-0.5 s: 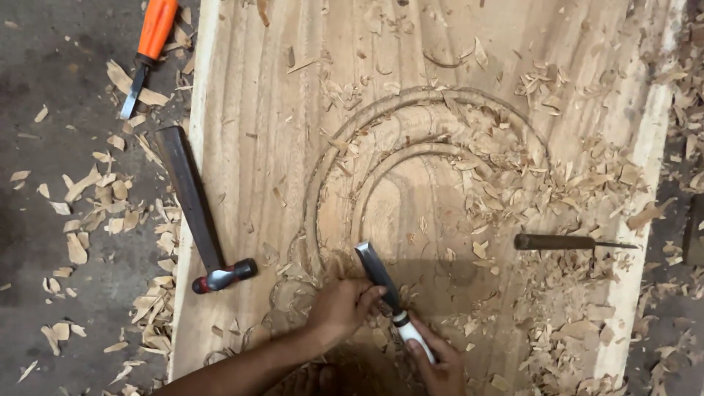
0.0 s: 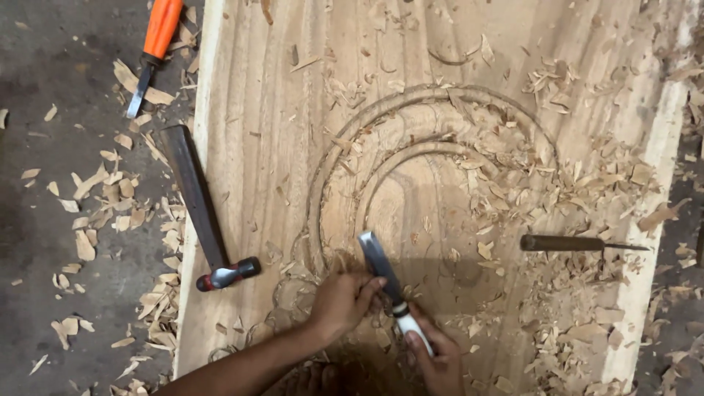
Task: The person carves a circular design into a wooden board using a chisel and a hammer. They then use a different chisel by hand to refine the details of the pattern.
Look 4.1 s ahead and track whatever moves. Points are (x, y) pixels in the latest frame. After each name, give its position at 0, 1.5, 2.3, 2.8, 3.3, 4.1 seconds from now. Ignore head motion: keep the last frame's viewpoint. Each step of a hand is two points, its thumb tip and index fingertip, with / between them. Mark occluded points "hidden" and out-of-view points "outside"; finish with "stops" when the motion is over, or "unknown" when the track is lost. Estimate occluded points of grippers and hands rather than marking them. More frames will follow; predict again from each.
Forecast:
white-handled chisel: (397, 301) (409, 307) (397, 314) (394, 302) (396, 304) (401, 247)
left hand: (382, 280)/(382, 294) (344, 261)/(358, 258) (374, 289)/(384, 290) (375, 271)/(384, 281) (384, 279)/(386, 293) (385, 226)/(394, 231)
right hand: (412, 337)/(412, 313) (422, 343)/(429, 316) (407, 338)/(414, 314) (402, 334)/(410, 309) (409, 342)/(413, 315) (400, 296)/(409, 269)

